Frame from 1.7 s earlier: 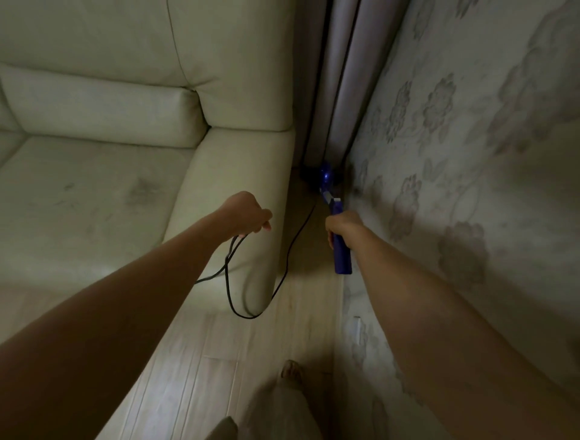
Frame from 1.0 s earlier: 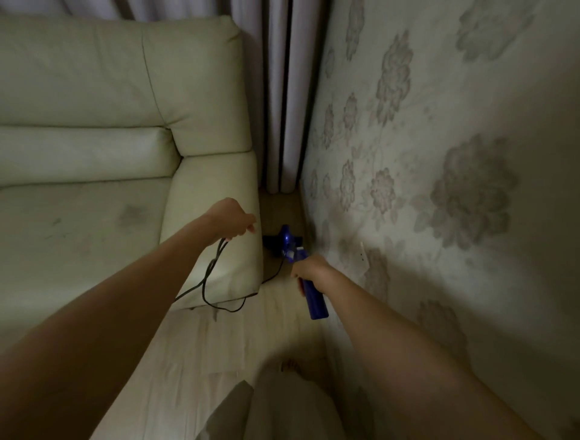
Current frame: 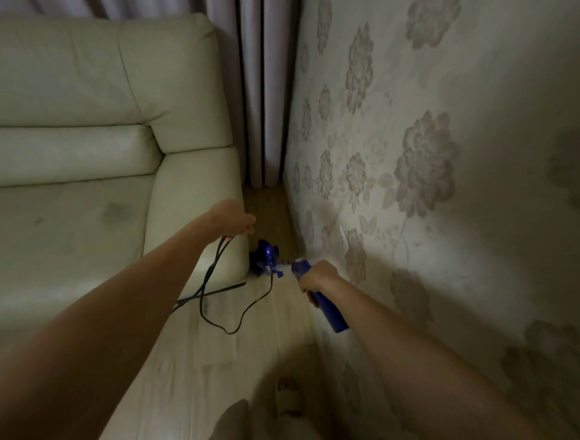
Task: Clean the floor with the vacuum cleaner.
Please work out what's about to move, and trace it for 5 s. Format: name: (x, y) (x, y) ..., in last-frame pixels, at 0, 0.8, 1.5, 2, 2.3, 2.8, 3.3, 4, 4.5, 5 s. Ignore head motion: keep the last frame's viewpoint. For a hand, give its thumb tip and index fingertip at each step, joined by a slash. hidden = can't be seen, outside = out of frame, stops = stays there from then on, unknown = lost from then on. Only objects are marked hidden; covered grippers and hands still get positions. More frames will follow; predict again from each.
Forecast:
blue stick vacuum cleaner: (292, 268) (261, 199) (243, 259) (189, 338) (98, 421) outside (74, 423) outside (23, 435) outside
black power cord: (202, 292) (198, 232) (123, 256) (56, 355) outside outside outside outside outside outside
left hand: (251, 218)/(250, 232) (216, 189)/(219, 201) (170, 203)/(169, 218) (141, 276)/(127, 291) (49, 355)/(28, 373) outside outside outside outside outside
right hand: (306, 289)/(310, 285) (264, 218)/(266, 216) (248, 284)/(249, 285) (178, 376)/(180, 377) outside outside outside outside outside outside

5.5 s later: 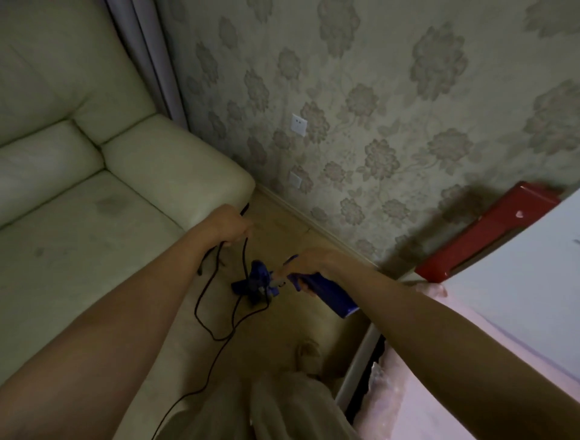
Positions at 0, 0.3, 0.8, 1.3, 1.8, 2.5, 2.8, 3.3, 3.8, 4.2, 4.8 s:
blue stick vacuum cleaner: (290, 275) (311, 248) (270, 237) (171, 258) (173, 252) (256, 235) (260, 228) (202, 252) (180, 267) (245, 268) (312, 212)
black power cord: (227, 337) (258, 291) (243, 299) (179, 327) (197, 278) (300, 271) (297, 252) (277, 267) (266, 265) (301, 259) (359, 207)
left hand: (251, 223)/(251, 237) (272, 204)/(267, 216) (201, 211)/(209, 224) (96, 255)/(113, 263) (143, 313)/(161, 305) (260, 310)/(267, 303) (263, 276)/(270, 272) (276, 303)/(280, 296) (272, 305)/(273, 295) (320, 286)/(319, 276) (355, 253)/(353, 248)
right hand: (275, 276)/(293, 284) (331, 258)/(336, 262) (287, 243)/(292, 235) (189, 261)/(192, 254) (200, 256)/(197, 255) (275, 231)/(272, 234) (278, 223)/(276, 226) (229, 254)/(227, 254) (195, 262)/(199, 265) (257, 259)/(256, 259) (309, 201)/(306, 202)

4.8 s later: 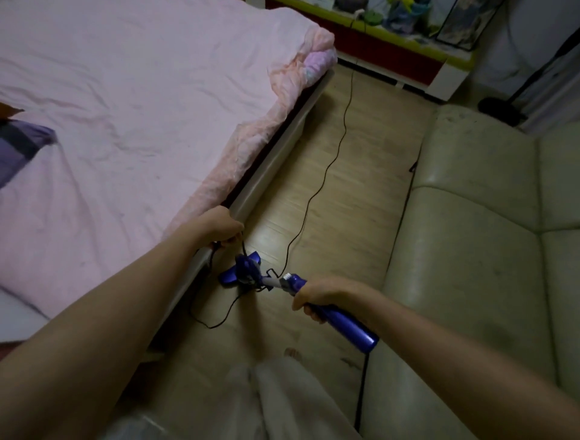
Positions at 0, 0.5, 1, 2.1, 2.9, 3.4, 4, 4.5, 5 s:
blue stick vacuum cleaner: (288, 283) (295, 234) (301, 254) (197, 271) (235, 179) (283, 141) (289, 102) (292, 97) (317, 80)
black power cord: (217, 325) (262, 307) (283, 320) (104, 315) (161, 224) (235, 162) (245, 107) (257, 99) (287, 82)
left hand: (238, 231)/(237, 242) (235, 242)/(238, 255) (244, 245)/(249, 259) (134, 248)/(141, 263) (176, 171)/(181, 183) (228, 128)/(230, 139) (251, 75)/(251, 86) (273, 69)/(271, 77) (303, 54)/(300, 63)
right hand: (294, 305)/(298, 302) (318, 236)/(317, 227) (318, 260)/(320, 257) (162, 291)/(179, 286) (215, 191)/(222, 191) (271, 156)/(271, 159) (281, 114)/(281, 114) (284, 108)/(284, 109) (303, 83)/(305, 88)

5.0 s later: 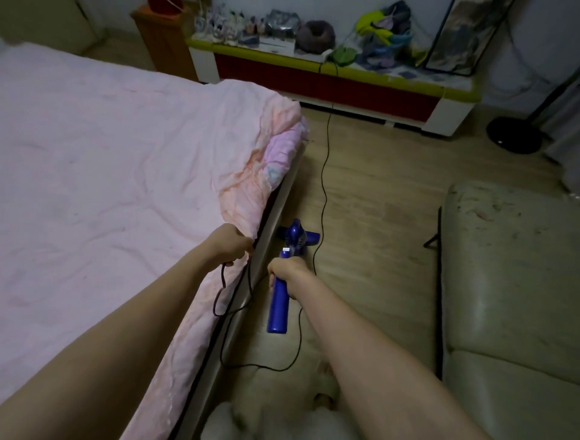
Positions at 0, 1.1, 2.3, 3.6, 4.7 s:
blue stick vacuum cleaner: (286, 253) (341, 223) (395, 149) (410, 116) (437, 109)
black power cord: (231, 312) (294, 254) (382, 170) (405, 143) (420, 109)
left hand: (250, 243)/(249, 253) (292, 216)/(294, 227) (355, 127)/(357, 134) (374, 105)/(380, 112) (406, 73)/(411, 78)
right hand: (263, 273)/(270, 267) (343, 246)/(340, 244) (417, 158)/(416, 157) (416, 127)/(420, 128) (444, 120)/(442, 121)

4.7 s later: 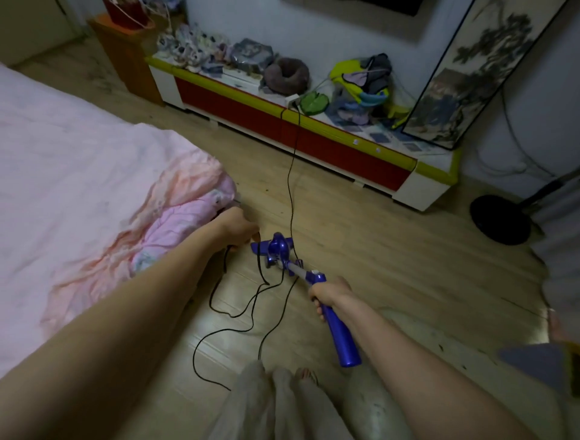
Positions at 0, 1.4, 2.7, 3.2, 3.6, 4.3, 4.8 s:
blue stick vacuum cleaner: (310, 277) (296, 232) (303, 156) (306, 188) (288, 207) (298, 168) (322, 142)
black power cord: (256, 295) (240, 258) (265, 181) (238, 202) (224, 233) (244, 187) (283, 156)
left hand: (255, 229)/(256, 240) (245, 199)/(245, 209) (261, 145)/(263, 156) (252, 145)/(253, 157) (241, 155)/(240, 167) (248, 144)/(249, 155) (288, 124)/(289, 134)
right hand: (312, 300)/(312, 298) (293, 249)/(296, 249) (305, 171)/(308, 172) (313, 203)/(312, 205) (286, 222)/(285, 220) (287, 184)/(291, 184) (313, 157)/(315, 158)

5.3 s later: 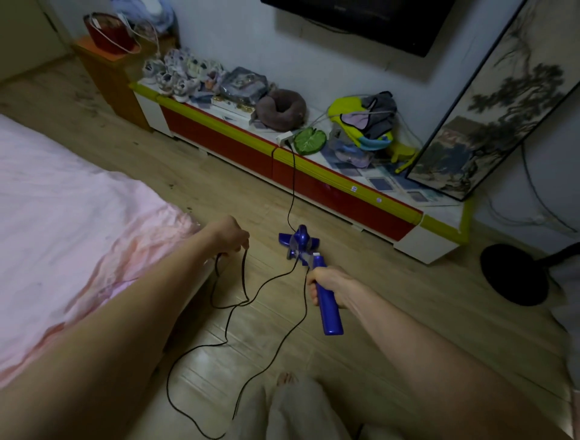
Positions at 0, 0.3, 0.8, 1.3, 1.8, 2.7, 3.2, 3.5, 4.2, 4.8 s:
blue stick vacuum cleaner: (314, 260) (314, 308) (345, 282) (339, 202) (305, 164) (301, 126) (321, 148) (343, 170) (303, 147) (270, 156)
black power cord: (237, 306) (216, 358) (256, 340) (325, 250) (292, 201) (300, 167) (325, 195) (348, 216) (323, 197) (300, 179)
left hand: (245, 236)/(247, 249) (240, 248)/(240, 259) (260, 232)/(258, 244) (314, 185)/(313, 195) (274, 157)/(281, 162) (269, 139)/(273, 148) (284, 153)/(284, 164) (303, 158)/(302, 163) (282, 158)/(284, 163) (263, 161)/(272, 166)
right hand: (308, 287)/(307, 283) (318, 337)/(317, 335) (360, 306)/(360, 305) (340, 219)/(336, 217) (303, 179)/(302, 180) (304, 141)/(307, 139) (333, 165)/(323, 166) (359, 179)/(348, 183) (320, 156)/(312, 157) (285, 169)/(281, 167)

